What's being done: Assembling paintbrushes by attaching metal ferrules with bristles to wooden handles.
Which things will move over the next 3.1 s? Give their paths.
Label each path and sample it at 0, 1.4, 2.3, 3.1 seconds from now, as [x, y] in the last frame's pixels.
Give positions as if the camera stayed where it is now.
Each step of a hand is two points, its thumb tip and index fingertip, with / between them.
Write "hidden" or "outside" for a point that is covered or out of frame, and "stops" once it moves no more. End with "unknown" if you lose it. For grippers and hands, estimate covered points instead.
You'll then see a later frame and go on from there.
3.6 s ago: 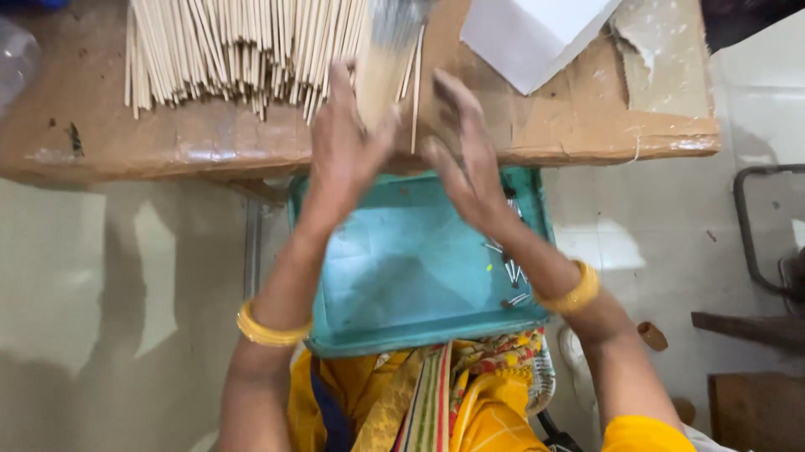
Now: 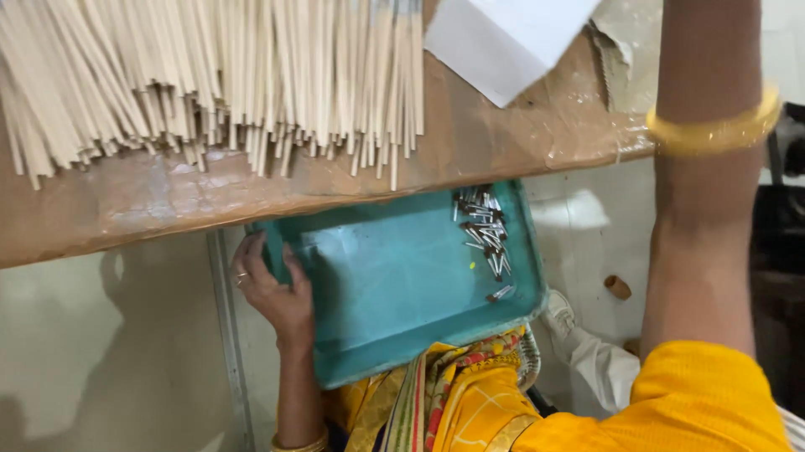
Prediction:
white cardboard box: [506, 38] [506, 38] [520, 11] outside
bundle of wooden handles: hidden [614, 214] [661, 147] outside
left hand: [285, 251]/[264, 234] [663, 180]/[653, 160] [574, 82]/outside [386, 45]/outside

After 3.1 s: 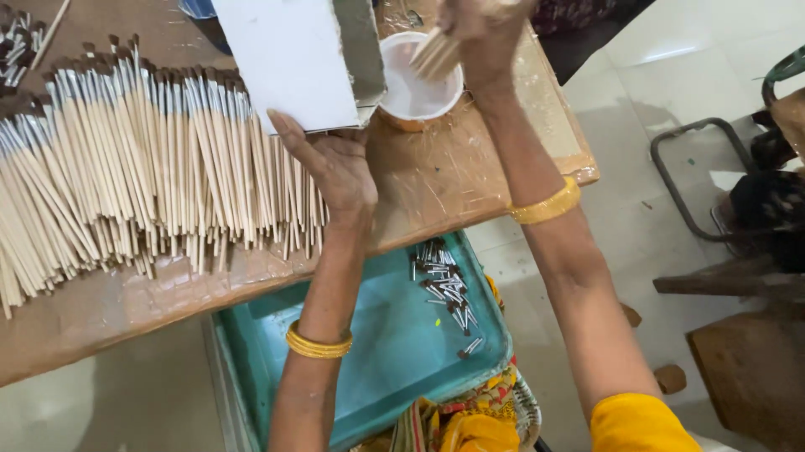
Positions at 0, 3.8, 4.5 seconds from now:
white cardboard box: [302, 60] [399, 104] hidden
bundle of wooden handles: [455, 38] [586, 128] [378, 336]
left hand: [284, 136]/[272, 99] [466, 146]/[380, 88] [405, 340]/[408, 330]
right hand: outside/[463, 5] [609, 103]/[605, 114] [402, 407]/[398, 404]

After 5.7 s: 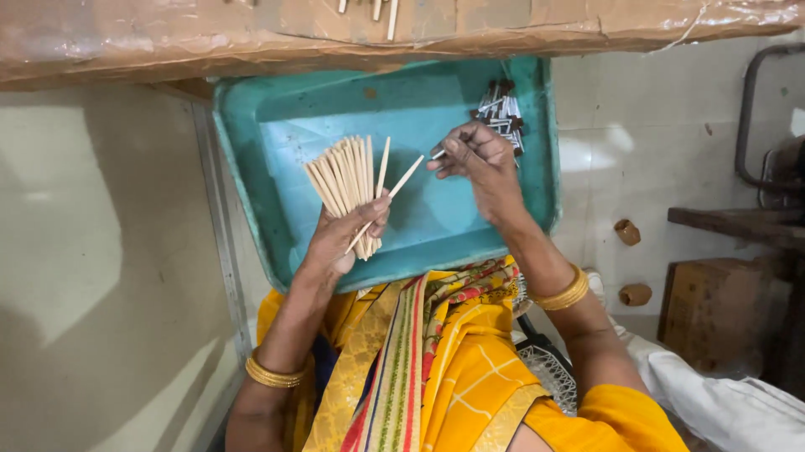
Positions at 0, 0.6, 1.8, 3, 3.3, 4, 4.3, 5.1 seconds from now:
bundle of wooden handles: [350, 195] [386, 210] [352, 185] [411, 224] [357, 192] [379, 206] [381, 211] [399, 185]
small paintbrush: [387, 201] [432, 189] [432, 171] stops
small paintbrush: hidden hidden [405, 166] [448, 184] [441, 167] stops
small paintbrush: hidden hidden hidden hidden [395, 205] [440, 211] [444, 217] [468, 206]
left hand: [383, 205]/[386, 193] [408, 212]/[399, 204] [382, 193]/[379, 179] [415, 226]/[409, 209] [391, 202]/[387, 191] [406, 219]/[412, 206] [407, 224]/[414, 212] [431, 195]/[426, 180]
right hand: [453, 142]/[449, 143] [450, 156]/[451, 159] [479, 125]/[466, 100] [442, 163]/[445, 168] [474, 104]/[476, 96] [463, 145]/[459, 151] [463, 153]/[461, 160] [426, 173]/[420, 159]

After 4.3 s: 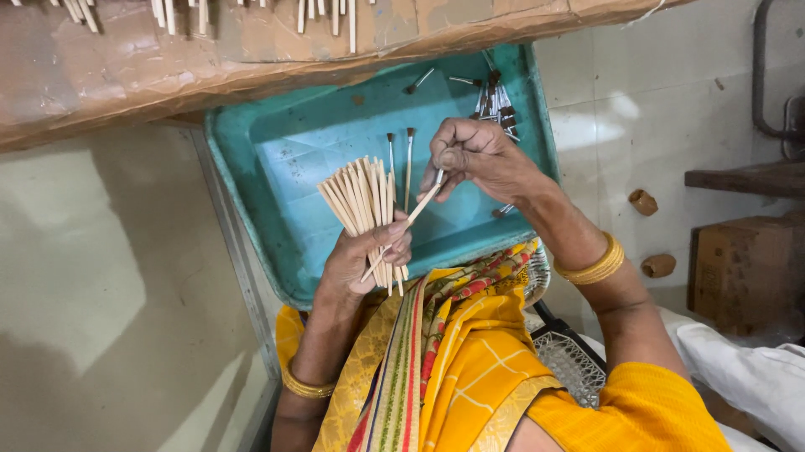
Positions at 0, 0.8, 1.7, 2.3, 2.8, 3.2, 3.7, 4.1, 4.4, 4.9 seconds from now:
bundle of wooden handles: [369, 218] [385, 191] [399, 115] [339, 209] [351, 202] [360, 209] [355, 210] [374, 210] [341, 202] [349, 203]
small paintbrush: [406, 223] [434, 211] stops
small paintbrush: hidden hidden hidden [368, 204] [372, 190] [391, 194] [396, 193] [436, 190] stops
small paintbrush: hidden hidden hidden hidden hidden hidden hidden hidden [383, 194] [397, 184]
left hand: [394, 228]/[402, 216] [417, 198]/[412, 183] [438, 104]/[416, 72] [370, 206]/[365, 194] [380, 204]/[382, 190] [385, 217]/[398, 200] [392, 217]/[401, 202] [385, 220]/[379, 201] [377, 208]/[377, 188] [388, 203]/[387, 190]
right hand: [441, 154]/[440, 160] [407, 177]/[401, 163] [439, 46]/[425, 42] [447, 93]/[434, 76] [417, 124]/[416, 124] [431, 147]/[426, 146] [439, 150]/[440, 148] [435, 130]/[434, 116] [430, 107]/[428, 93] [461, 111]/[452, 116]

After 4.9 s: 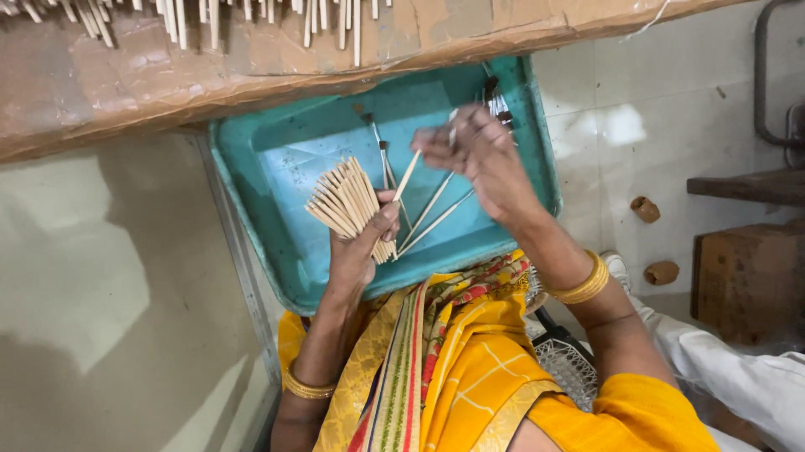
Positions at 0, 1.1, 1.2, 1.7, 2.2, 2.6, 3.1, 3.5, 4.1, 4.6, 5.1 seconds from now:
bundle of wooden handles: [352, 208] [404, 244] [376, 232] [440, 220] [355, 208] [362, 211] [366, 224] [350, 217] [408, 242] [352, 219] [361, 210]
small paintbrush: [400, 191] [422, 200] [330, 164] stops
small paintbrush: hidden hidden hidden hidden [405, 206] [420, 202] [434, 221] stops
small paintbrush: hidden hidden hidden hidden hidden hidden hidden [386, 215] [415, 200] [432, 231] [432, 231]
left hand: [391, 209]/[390, 195] [410, 244]/[400, 221] [390, 238]/[382, 222] [420, 241]/[432, 214] [395, 215]/[392, 197] [398, 216]/[400, 204] [377, 234]/[377, 218] [382, 223]/[379, 207] [404, 237]/[403, 214] [382, 223]/[377, 215] [392, 212]/[389, 197]
right hand: [463, 118]/[455, 123] [430, 172]/[430, 180] [449, 161]/[447, 152] [471, 90]/[463, 76] [448, 139]/[446, 140] [454, 143]/[452, 149] [452, 134]/[447, 125] [435, 131]/[440, 125] [432, 165]/[434, 171] [464, 129]/[465, 98] [469, 112]/[464, 94]

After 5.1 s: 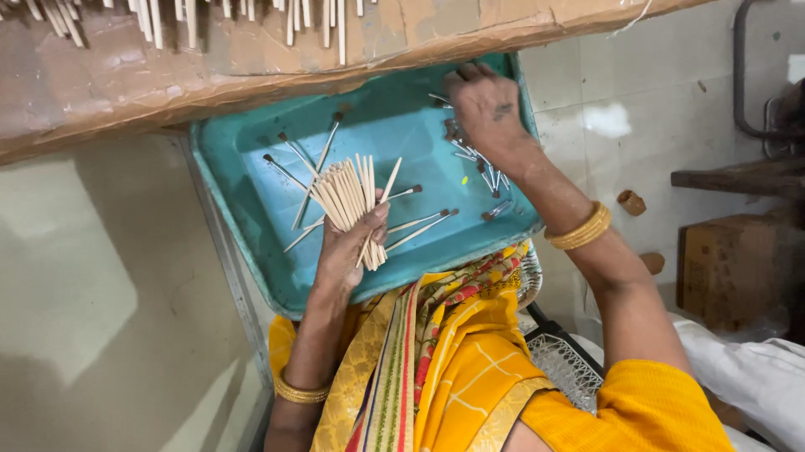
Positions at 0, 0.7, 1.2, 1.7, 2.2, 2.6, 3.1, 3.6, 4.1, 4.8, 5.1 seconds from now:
bundle of wooden handles: [351, 210] [356, 212] [381, 231] [351, 225] [367, 225] [360, 239] [361, 235] [359, 232] [361, 228] [350, 218] [360, 224]
small paintbrush: [382, 203] [393, 203] [409, 189] [393, 171] stops
small paintbrush: hidden hidden hidden [383, 215] [399, 210] [410, 221] [411, 216] [410, 213] [299, 231] stops
small paintbrush: hidden hidden hidden hidden hidden hidden hidden hidden hidden [386, 219] [407, 216]
left hand: [383, 211]/[379, 195] [381, 213]/[389, 201] [389, 230]/[378, 220] [383, 226]/[376, 208] [399, 229]/[393, 225] [391, 248]/[394, 233] [393, 242]/[397, 233] [399, 233]/[399, 226] [354, 229]/[339, 212] [386, 223]/[384, 206] [398, 229]/[399, 216]
right hand: [457, 107]/[451, 89] [430, 135]/[428, 141] [419, 161]/[424, 161] [423, 144]/[421, 147] [420, 171]/[426, 176] [428, 168]/[427, 176] [438, 155]/[431, 164] [430, 177]/[433, 177] [486, 134]/[471, 107] [433, 140]/[433, 134] [433, 164]/[436, 164]

